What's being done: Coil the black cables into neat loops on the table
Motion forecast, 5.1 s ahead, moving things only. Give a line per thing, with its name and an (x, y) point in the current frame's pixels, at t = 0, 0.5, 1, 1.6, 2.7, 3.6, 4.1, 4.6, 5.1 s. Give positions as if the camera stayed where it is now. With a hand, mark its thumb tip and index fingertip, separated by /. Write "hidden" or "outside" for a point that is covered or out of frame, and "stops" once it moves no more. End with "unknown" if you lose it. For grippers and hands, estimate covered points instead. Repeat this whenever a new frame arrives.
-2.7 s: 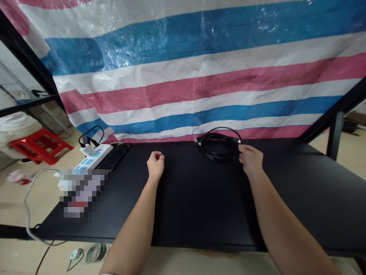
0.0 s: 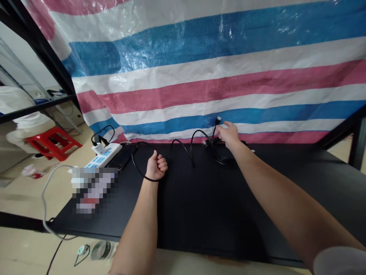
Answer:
black cable: (183, 147) (185, 149) (195, 149) (196, 150) (201, 147) (201, 147) (202, 160) (195, 163) (189, 168)
left hand: (156, 151)/(156, 159) (156, 151)/(157, 159) (148, 151)/(151, 158) (140, 148)/(145, 150) (150, 142)/(155, 151) (174, 151)/(174, 157) (192, 160)/(190, 157) (188, 153)/(183, 159) (175, 163)/(174, 161)
right hand: (213, 125)/(218, 120) (228, 107)/(223, 118) (253, 144)/(247, 139) (250, 148)/(248, 146) (238, 140)/(235, 149) (207, 160)/(217, 160) (215, 155)/(222, 166) (205, 158)/(204, 158) (196, 167)/(196, 157)

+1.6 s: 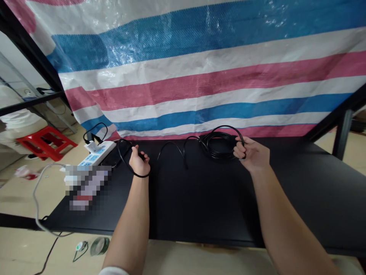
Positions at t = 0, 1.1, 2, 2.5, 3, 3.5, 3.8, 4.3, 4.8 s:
black cable: (188, 145) (192, 142) (193, 142) (193, 154) (187, 157) (182, 163) (180, 162) (180, 156) (180, 155)
left hand: (133, 145)/(137, 147) (142, 139)/(147, 147) (166, 146)/(166, 153) (184, 155)/(182, 153) (180, 149)/(176, 154) (169, 159)/(168, 157) (167, 156)/(166, 154) (186, 170)/(188, 171) (182, 177)/(186, 172)
right hand: (239, 141)/(237, 140) (227, 134)/(225, 144) (197, 154)/(208, 154) (204, 149)/(212, 159) (198, 153)/(197, 153) (188, 162)/(190, 152) (180, 180)/(185, 152) (184, 174)/(187, 155) (196, 160)/(191, 157)

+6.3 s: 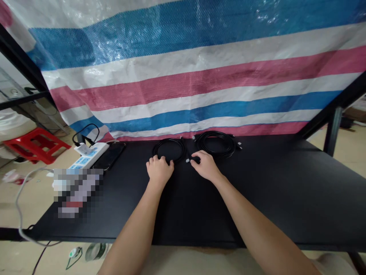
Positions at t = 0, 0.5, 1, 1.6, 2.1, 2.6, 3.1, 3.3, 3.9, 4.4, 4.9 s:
black cable: (216, 144) (214, 144) (216, 140) (208, 140) (191, 138) (191, 139) (198, 139) (192, 140) (189, 137) (196, 136) (197, 138)
left hand: (170, 160)/(164, 160) (170, 161)/(167, 160) (170, 156)/(163, 152) (180, 152)/(181, 155) (156, 148)/(154, 151) (160, 148)/(157, 152) (134, 145)/(132, 148) (125, 145)/(125, 147) (131, 144)/(130, 144) (149, 145)/(149, 144) (155, 142)/(155, 155)
right hand: (191, 160)/(189, 158) (225, 146)/(226, 146) (230, 139)/(232, 143) (235, 138)/(231, 141) (233, 146)/(235, 143) (233, 148)/(234, 147) (264, 134)/(256, 144) (261, 131)/(253, 138) (216, 143)/(233, 138) (212, 143)/(225, 141) (232, 133)/(225, 148)

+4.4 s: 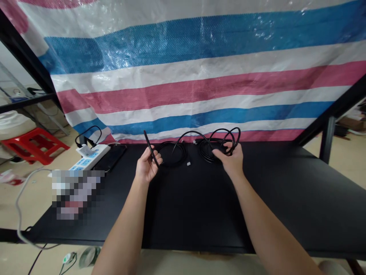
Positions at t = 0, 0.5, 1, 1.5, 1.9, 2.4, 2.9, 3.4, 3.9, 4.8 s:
black cable: (197, 141) (198, 143) (195, 150) (202, 148) (188, 155) (186, 157) (183, 158) (184, 163) (183, 162) (169, 152)
left hand: (151, 148)/(152, 148) (157, 146)/(157, 158) (153, 144)/(156, 159) (178, 159)/(174, 165) (167, 148)/(171, 165) (176, 151)/(172, 157) (173, 150)/(164, 160) (171, 156)/(170, 154) (175, 155)/(168, 158) (166, 160)/(160, 151)
right hand: (212, 148)/(225, 146) (231, 139)/(225, 152) (204, 151)/(214, 158) (214, 146)/(223, 155) (201, 149)/(209, 166) (192, 152)/(199, 161) (188, 159)/(193, 161) (194, 160)/(199, 162) (190, 155)/(191, 157) (180, 148)/(181, 149)

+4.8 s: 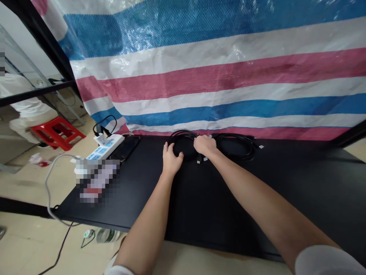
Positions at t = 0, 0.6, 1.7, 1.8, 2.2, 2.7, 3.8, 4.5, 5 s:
black cable: (185, 144) (182, 145) (193, 145) stops
black cable: (235, 147) (235, 147) (235, 147) (235, 147) (235, 146) (236, 144) (238, 142) (212, 138) (208, 138)
left hand: (181, 153)/(175, 143) (191, 161)/(194, 157) (188, 157)/(193, 158) (189, 157)/(194, 158) (194, 157)/(198, 155) (180, 143)/(182, 144) (207, 152)/(206, 154) (165, 136)/(168, 146) (155, 137)/(161, 144)
right hand: (196, 141)/(196, 143) (192, 141)/(190, 139) (235, 147)/(231, 148) (236, 146)/(231, 148) (246, 149)/(248, 147) (253, 148)/(252, 149) (262, 140)/(260, 140) (248, 149)/(250, 145) (249, 148)/(249, 143)

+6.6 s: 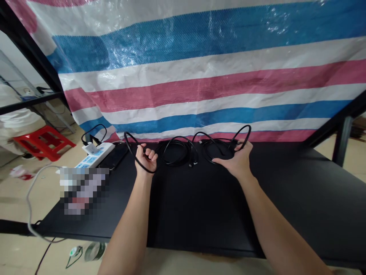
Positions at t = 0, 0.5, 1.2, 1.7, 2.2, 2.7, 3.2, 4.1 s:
black cable: (194, 142) (203, 143) (215, 147) (201, 146) (211, 153) (197, 152) (184, 149) (172, 151)
left hand: (138, 141)/(143, 146) (156, 140)/(159, 149) (181, 149)/(178, 160) (170, 148)/(176, 155) (193, 160)/(191, 167) (183, 155)/(176, 151) (172, 150)/(166, 145) (181, 162)/(183, 158)

